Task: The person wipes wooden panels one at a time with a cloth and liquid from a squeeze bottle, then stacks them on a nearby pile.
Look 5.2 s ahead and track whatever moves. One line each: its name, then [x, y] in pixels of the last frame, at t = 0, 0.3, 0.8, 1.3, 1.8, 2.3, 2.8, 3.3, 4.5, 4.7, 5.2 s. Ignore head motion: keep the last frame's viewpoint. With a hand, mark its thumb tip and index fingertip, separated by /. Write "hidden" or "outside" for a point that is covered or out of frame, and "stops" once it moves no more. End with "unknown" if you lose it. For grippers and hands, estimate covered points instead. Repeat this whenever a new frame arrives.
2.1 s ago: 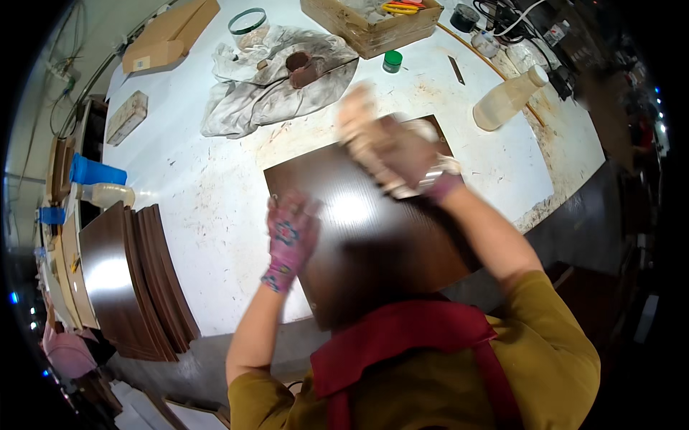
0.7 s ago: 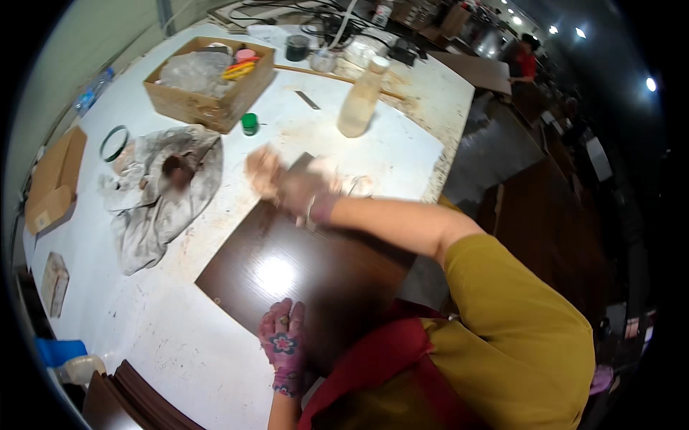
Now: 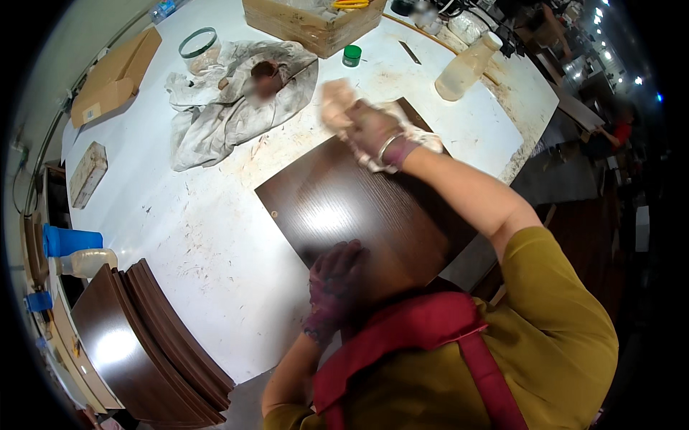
stained peach wiping cloth: [355, 124] [292, 181] [411, 136] [402, 116] [362, 134] [341, 181] [427, 154] [355, 246] [384, 278] [383, 220] [454, 169]
dark brown wooden panel: [366, 204] [366, 204] [366, 204] [366, 204] [366, 204] [366, 204] [373, 219] [376, 201] [376, 207] [372, 209] [372, 201]
left hand: [358, 274]/[363, 255] [350, 266]/[358, 254] [360, 289]/[369, 270] [368, 284]/[373, 258] [366, 281]/[372, 259] [347, 292]/[359, 278] [350, 326]/[362, 311] [380, 315]/[375, 303] [364, 318]/[363, 296] [350, 328]/[365, 304] [347, 313]/[345, 296]
right hand: [335, 144]/[336, 141] [281, 193]/[284, 186] [392, 137]/[393, 133] [391, 121]/[388, 135] [362, 130]/[359, 130] [340, 178]/[338, 172] [436, 153]/[425, 142] [355, 260]/[356, 264] [386, 304]/[382, 298] [383, 239]/[378, 238] [423, 200]/[419, 206]

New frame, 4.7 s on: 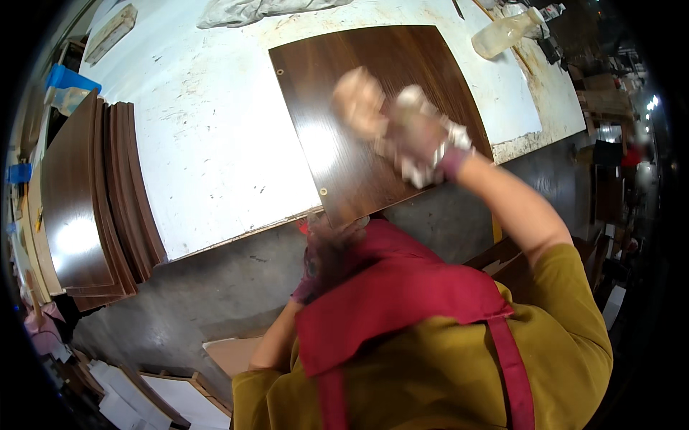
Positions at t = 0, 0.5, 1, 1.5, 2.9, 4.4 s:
stained peach wiping cloth: [385, 118] [470, 109] [500, 129] [519, 136] [431, 97] [479, 124]
dark brown wooden panel: [377, 116] [378, 114] [381, 110] [375, 123] [350, 120] [358, 126]
left hand: [311, 227]/[336, 209] [314, 211]/[318, 197] [325, 217]/[330, 203] [316, 228]/[323, 214] [324, 229]/[336, 228] [299, 227]/[306, 218]
right hand: [379, 137]/[374, 136] [431, 123]/[425, 130] [474, 126]/[479, 126] [510, 124]/[509, 125] [428, 121]/[428, 116] [478, 110]/[478, 106]

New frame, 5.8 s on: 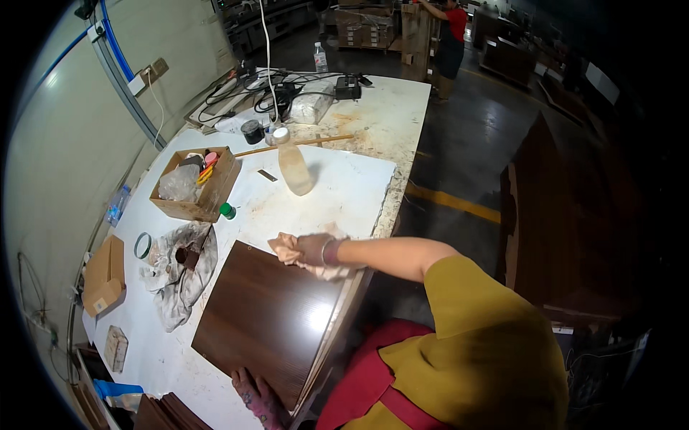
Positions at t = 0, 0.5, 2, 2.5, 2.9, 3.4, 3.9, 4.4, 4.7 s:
stained peach wiping cloth: [301, 253] [252, 402] [255, 417] [336, 308] [355, 230] [260, 356] [257, 272] [276, 228] [216, 312]
dark brown wooden panel: [151, 415] [151, 415] outside [239, 357] [256, 336] [261, 347] [259, 337] stops
right hand: [294, 258]/[301, 256] [234, 398]/[234, 394] outside/[221, 426] [289, 302]/[290, 304] [339, 213]/[336, 208] [266, 355]/[267, 353] [252, 302]/[258, 305] [257, 225]/[265, 220] [216, 316]/[214, 311]

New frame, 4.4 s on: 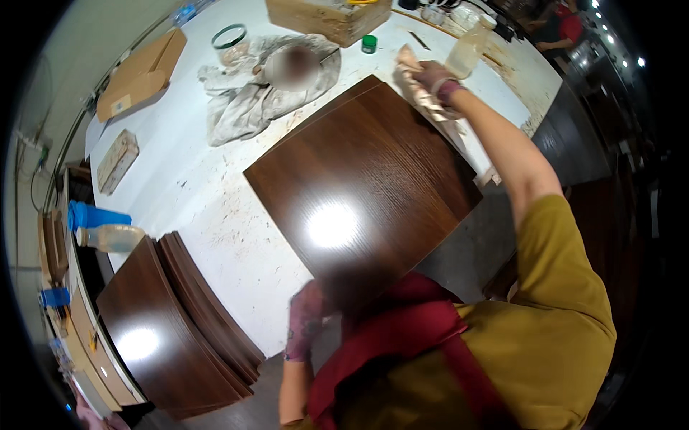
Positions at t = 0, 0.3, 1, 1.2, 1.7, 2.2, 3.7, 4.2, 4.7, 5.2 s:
stained peach wiping cloth: [422, 88] [320, 135] [351, 91] [279, 162] [281, 149] [296, 126] [317, 111] [284, 145] [242, 170] [385, 144]
left hand: [318, 287]/[318, 281] [330, 212]/[327, 198] [359, 208]/[350, 180] [357, 213]/[345, 185] [359, 208]/[346, 181] [363, 205]/[350, 176] [370, 207]/[356, 176] [370, 208]/[355, 177] [363, 209]/[347, 180] [361, 208]/[348, 179]
right hand: [406, 73]/[411, 74] [318, 140]/[314, 133] [338, 96]/[344, 98] [276, 177]/[270, 171] [287, 159]/[283, 152] [294, 136]/[291, 133] [310, 125]/[309, 119] [282, 155]/[279, 149] [239, 188]/[235, 183] [392, 121]/[364, 122]

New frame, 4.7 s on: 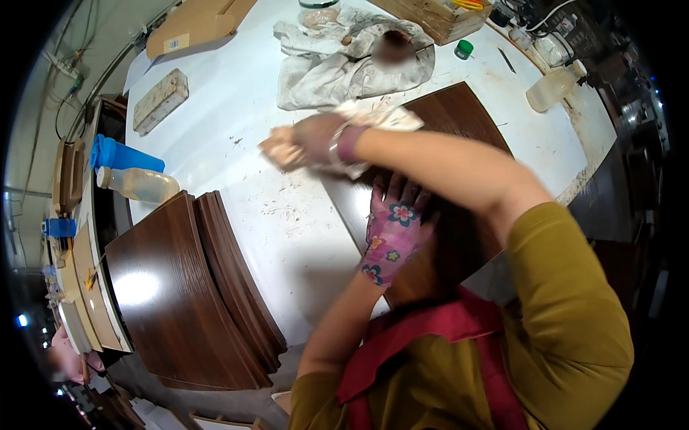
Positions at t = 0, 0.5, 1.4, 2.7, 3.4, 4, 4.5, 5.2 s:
stained peach wiping cloth: [318, 140] [485, 162] [509, 175] [548, 261] [476, 205] [561, 226] [495, 221] [465, 247]
dark brown wooden panel: [422, 193] [426, 204] [427, 187] [443, 192] stops
left hand: [434, 216]/[426, 182] [430, 213]/[427, 182] [444, 133]/[431, 104] [444, 125]/[442, 99] [410, 197]/[418, 171] [413, 193]/[420, 168] [412, 193]/[420, 166] [422, 195]/[428, 167]
right hand: [310, 158]/[305, 151] [500, 143]/[471, 133] [510, 169]/[502, 157] [549, 252]/[544, 251] [468, 197]/[462, 191] [558, 211]/[553, 210] [480, 227]/[478, 226] [473, 244]/[471, 239]

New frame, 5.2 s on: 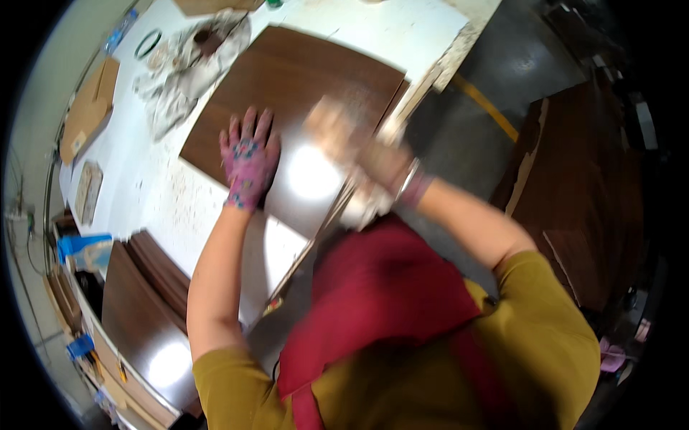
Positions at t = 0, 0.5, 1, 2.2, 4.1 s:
stained peach wiping cloth: [353, 156] [327, 210] [348, 156] [422, 98] [403, 41]
right hand: [357, 148]/[357, 145] [328, 220]/[321, 206] [344, 188]/[339, 172] [450, 100]/[443, 94] outside

